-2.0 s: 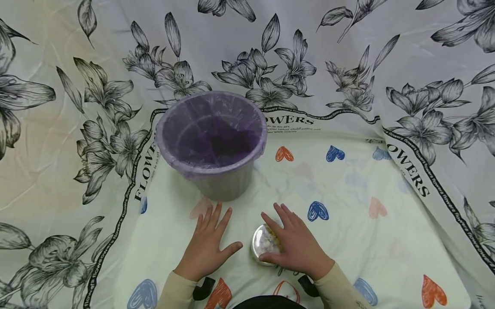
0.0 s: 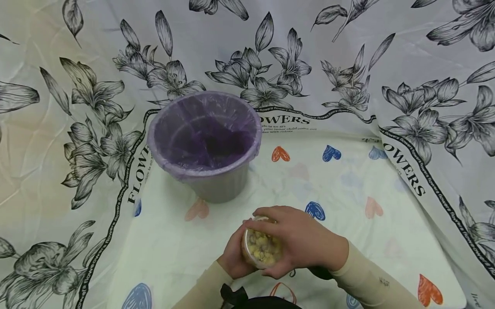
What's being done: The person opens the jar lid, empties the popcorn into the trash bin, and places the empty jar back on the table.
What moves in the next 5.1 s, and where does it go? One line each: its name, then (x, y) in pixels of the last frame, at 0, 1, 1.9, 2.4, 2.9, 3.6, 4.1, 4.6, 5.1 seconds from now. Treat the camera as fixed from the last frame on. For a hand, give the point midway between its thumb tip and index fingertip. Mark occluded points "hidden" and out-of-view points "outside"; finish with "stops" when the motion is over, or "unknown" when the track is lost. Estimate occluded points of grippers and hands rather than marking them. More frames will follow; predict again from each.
clear plastic jar: (260, 245) (257, 233) (260, 234) (259, 234) (260, 235) (255, 228) stops
clear plastic jar lid: (264, 243) (268, 221) (272, 221) (272, 221) (274, 224) (317, 212) stops
yellow popcorn: (263, 245) (258, 231) (260, 232) (260, 232) (260, 234) (256, 225) (257, 225) (258, 226) (255, 228)
left hand: (257, 222) (250, 213) (251, 215) (252, 216) (255, 220) (245, 214) (248, 214) (249, 215) (245, 214)
right hand: (248, 252) (251, 222) (257, 210) (257, 221) (263, 234) (303, 211) (308, 212) (304, 216) (300, 204)

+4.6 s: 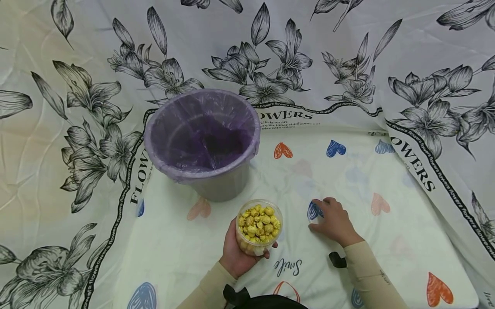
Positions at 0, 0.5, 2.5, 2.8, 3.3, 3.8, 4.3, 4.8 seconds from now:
clear plastic jar: (258, 228) (255, 229) (114, 168) (124, 145) (161, 132) (175, 127) (178, 129) (182, 127)
yellow popcorn: (258, 227) (256, 228) (118, 169) (123, 149) (160, 135) (173, 130) (175, 132) (199, 143)
left hand: (249, 215) (245, 215) (82, 174) (91, 146) (134, 128) (151, 117) (160, 113) (164, 108)
right hand: (307, 214) (303, 202) (241, 152) stops

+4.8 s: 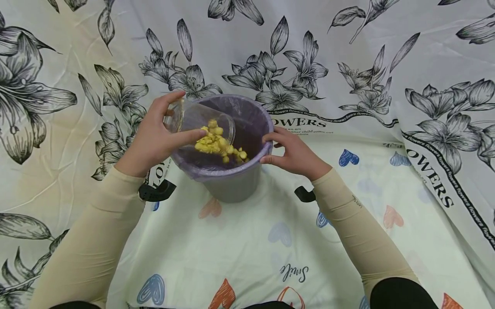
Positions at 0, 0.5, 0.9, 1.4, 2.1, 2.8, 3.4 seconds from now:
clear plastic jar: (203, 127) (206, 123) (211, 128) (206, 128) (191, 115) (167, 143) (249, 223)
yellow popcorn: (216, 143) (240, 162) stops
left hand: (188, 110) (194, 105) (201, 109) (201, 113) (169, 115) (147, 157) (241, 229)

